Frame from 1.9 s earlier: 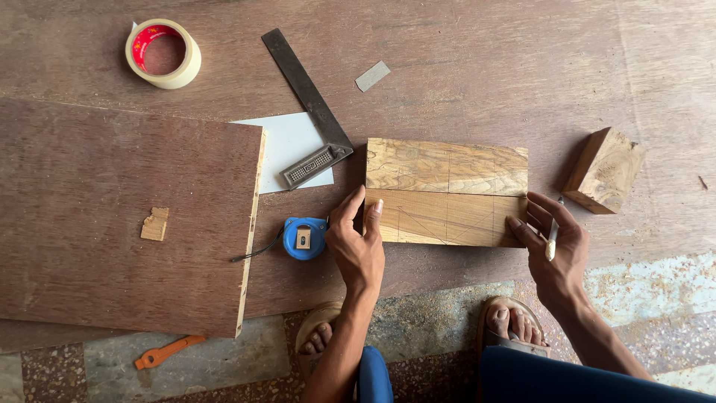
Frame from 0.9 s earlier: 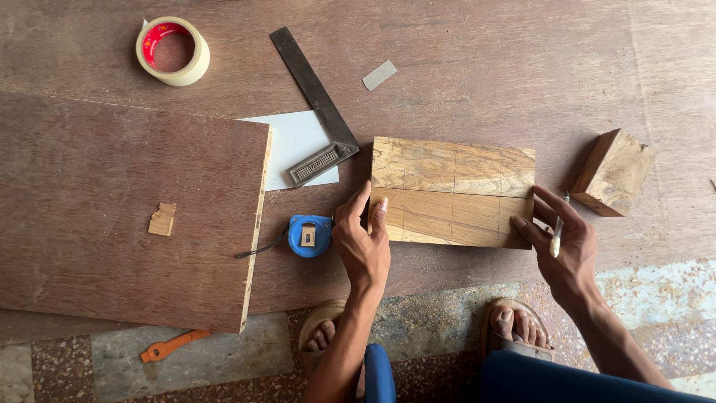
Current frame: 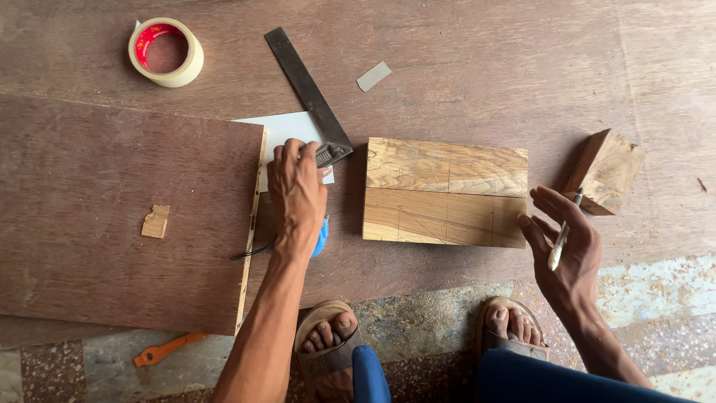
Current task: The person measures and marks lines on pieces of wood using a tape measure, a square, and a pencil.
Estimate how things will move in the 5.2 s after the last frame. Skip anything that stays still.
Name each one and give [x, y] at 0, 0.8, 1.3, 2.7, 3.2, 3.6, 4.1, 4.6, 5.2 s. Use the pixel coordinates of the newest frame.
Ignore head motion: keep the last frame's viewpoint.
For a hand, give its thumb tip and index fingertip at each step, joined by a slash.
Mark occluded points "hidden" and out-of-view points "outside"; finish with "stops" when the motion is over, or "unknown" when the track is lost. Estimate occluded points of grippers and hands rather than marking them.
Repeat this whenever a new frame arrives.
metal try square: [321, 118] [437, 215] [419, 215] [409, 214] [409, 215] [407, 215] [407, 214] [410, 205] [410, 201]
white pen: [564, 231] [497, 258] [475, 253] [464, 257] [464, 258] [462, 258] [462, 257] [464, 257] [469, 244]
left hand: [314, 172]/[316, 144] [459, 283]/[445, 256] [423, 258]/[431, 265] [414, 257]/[422, 261] [414, 258]/[420, 256] [413, 258]/[422, 260] [412, 260]/[420, 261] [395, 264]/[411, 221] [395, 246]/[410, 220]
right hand: [521, 221]/[538, 190] [463, 272]/[456, 237] [448, 273]/[442, 243] [440, 277]/[432, 246] [437, 276]/[431, 246] [436, 277]/[428, 246] [437, 276]/[429, 246] [437, 277]/[430, 247] [439, 271]/[427, 240]

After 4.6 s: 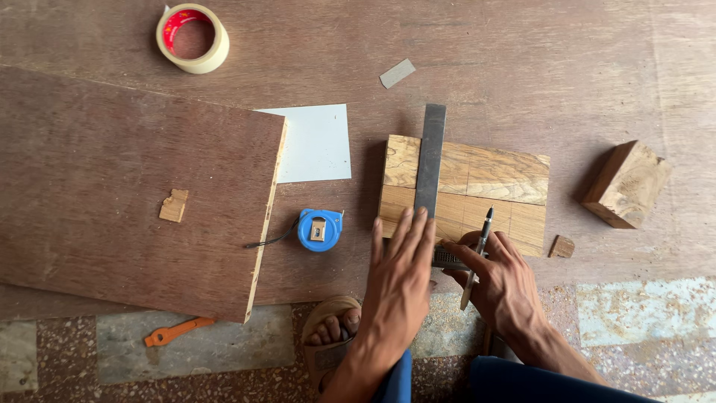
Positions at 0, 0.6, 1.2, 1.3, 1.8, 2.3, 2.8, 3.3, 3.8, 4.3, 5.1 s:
metal try square: [426, 201] [424, 197] [410, 195] [407, 195] [407, 192] [407, 194] [409, 193] [417, 193] [512, 158] [559, 83] [580, 81]
white pen: [478, 256] [484, 244] [434, 155] [432, 156] [446, 144] [434, 128] [442, 122] [471, 258] [554, 210] [586, 115] hidden
left hand: [408, 259]/[426, 218] [409, 243]/[425, 217] [406, 244]/[421, 213] [409, 246]/[422, 213] [405, 248]/[423, 216] [405, 246]/[421, 215] [404, 246]/[421, 216] [408, 244]/[420, 218] [444, 302]/[452, 247] [368, 268]/[361, 234] outside
right hand: [449, 275]/[443, 245] [452, 269]/[442, 238] [418, 183]/[419, 175] [420, 188]/[421, 168] [434, 154]/[428, 153] [426, 143]/[430, 147] [421, 139]/[426, 137] [450, 274]/[455, 234] [524, 214]/[530, 202] [557, 116]/[569, 104] outside

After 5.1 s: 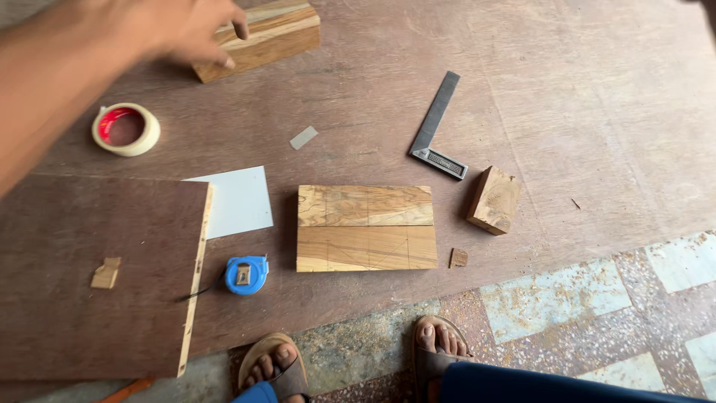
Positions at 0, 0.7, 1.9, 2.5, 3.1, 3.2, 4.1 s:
white pen: hidden hidden [502, 124] [509, 116] [532, 123] [526, 117] [583, 56]
pale wood block with chipped corner: [263, 22] [263, 22] [258, 15] [271, 45] [207, 43] [214, 46] [226, 54]
left hand: [220, 67]/[227, 26] [246, 200]/[261, 173] [238, 62]/[224, 6] [261, 88]/[231, 52] [188, 61]/[172, 64] [207, 85]/[177, 61] [380, 222]/[374, 165]
right hand: [534, 64]/[523, 67] [604, 89]/[601, 96] [485, 125]/[483, 129] [491, 117]/[491, 120] [511, 126]/[511, 125] [513, 123]/[508, 124] [553, 67]/[547, 68]

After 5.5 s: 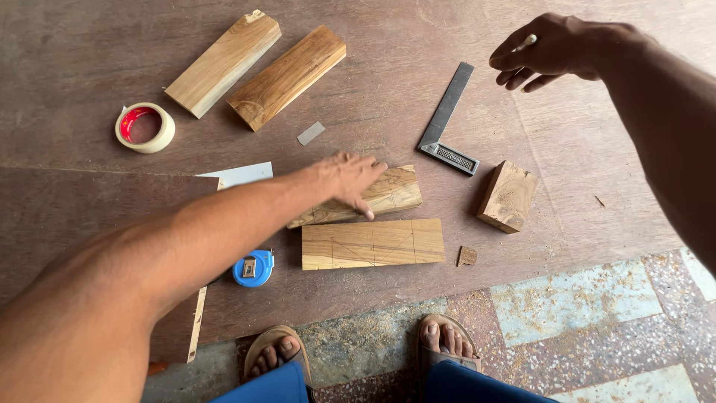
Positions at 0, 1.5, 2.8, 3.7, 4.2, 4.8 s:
white pen: [524, 45] [548, 51] [551, 56] [594, 55] [488, 124] [397, 183]
blue tape measure: [253, 268] [253, 268] [253, 268] [260, 223] [311, 182] [339, 225]
marked wood block with dark wavy grain: [358, 196] [327, 168] [363, 180] [360, 182] [369, 184] [361, 171]
left hand: [368, 219]/[379, 163] [284, 203]/[278, 140] [344, 183]/[350, 154] [280, 207]/[289, 209] [316, 197]/[315, 180] [355, 244]/[347, 214]
right hand: [498, 59]/[493, 59] [524, 64]/[518, 65] [525, 74]/[516, 80] [571, 70]/[551, 75] [407, 213]/[423, 222] [376, 202]/[378, 177]

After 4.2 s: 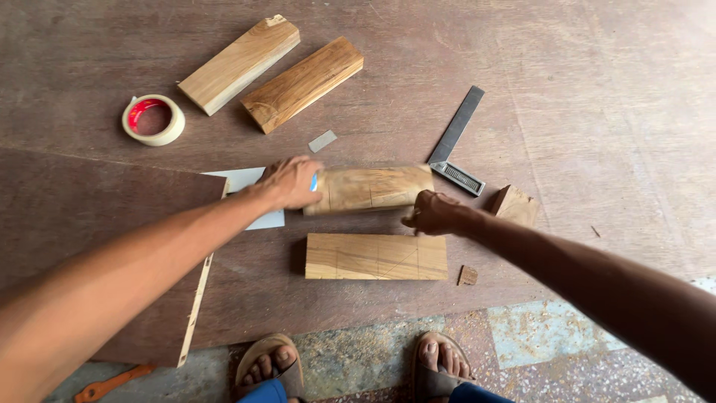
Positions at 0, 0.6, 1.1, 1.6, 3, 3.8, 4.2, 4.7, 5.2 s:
white pen: [490, 140] [396, 191] [425, 254] [516, 245] [398, 215] [374, 214] [383, 216] stops
blue tape measure: [312, 182] [337, 227] [318, 241] hidden [280, 240] [309, 230] [318, 223] stops
marked wood block with dark wavy grain: [369, 189] [363, 176] [359, 177] [362, 175] [353, 267] stops
marked wood block with straight grain: [376, 256] [376, 256] [372, 270] [462, 243] [469, 252] stops
left hand: [316, 198]/[316, 181] [351, 247]/[344, 218] [330, 267]/[332, 243] [355, 198]/[400, 198] [297, 243]/[293, 239] [315, 228]/[311, 238] [312, 217]/[314, 227] stops
right hand: [405, 221]/[418, 231] [375, 208]/[378, 183] [417, 296]/[407, 248] [499, 291]/[504, 233] [376, 216]/[375, 213] [361, 215]/[360, 209] [361, 219]/[365, 212] [367, 215]/[367, 209] [367, 219]/[370, 214]

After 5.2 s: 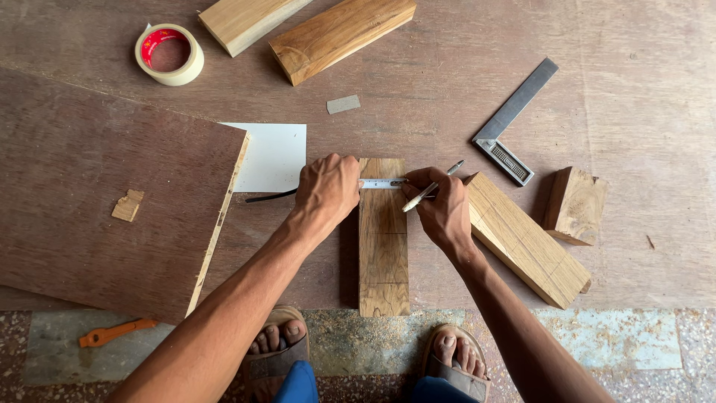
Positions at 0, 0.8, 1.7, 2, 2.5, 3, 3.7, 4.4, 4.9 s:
white pen: [432, 187] [418, 195] [423, 196] [422, 195] [422, 195] [422, 196] [416, 310] [419, 238] [416, 233]
blue tape measure: [354, 184] [353, 186] [354, 188] [354, 188] [353, 188] [354, 189] [315, 265] [342, 227] [340, 224]
marked wood block with dark wavy grain: [384, 237] [384, 237] [384, 237] [384, 237] [384, 237] [384, 237] [382, 237] [372, 183] [372, 183]
left hand: [343, 178]/[342, 185] [341, 180]/[342, 188] [342, 181]/[342, 189] [340, 181]/[342, 189] [339, 182]/[342, 189] [340, 181]/[342, 188] [325, 261]/[328, 264] [337, 215]/[331, 226] [331, 213]/[331, 219]
right hand: [409, 187]/[411, 181] [388, 196]/[387, 189] [389, 194]/[385, 189] [389, 194]/[386, 190] [388, 195]/[385, 189] [388, 196]/[387, 191] [384, 327]/[407, 269] [395, 227]/[397, 222] [398, 222]/[398, 219]

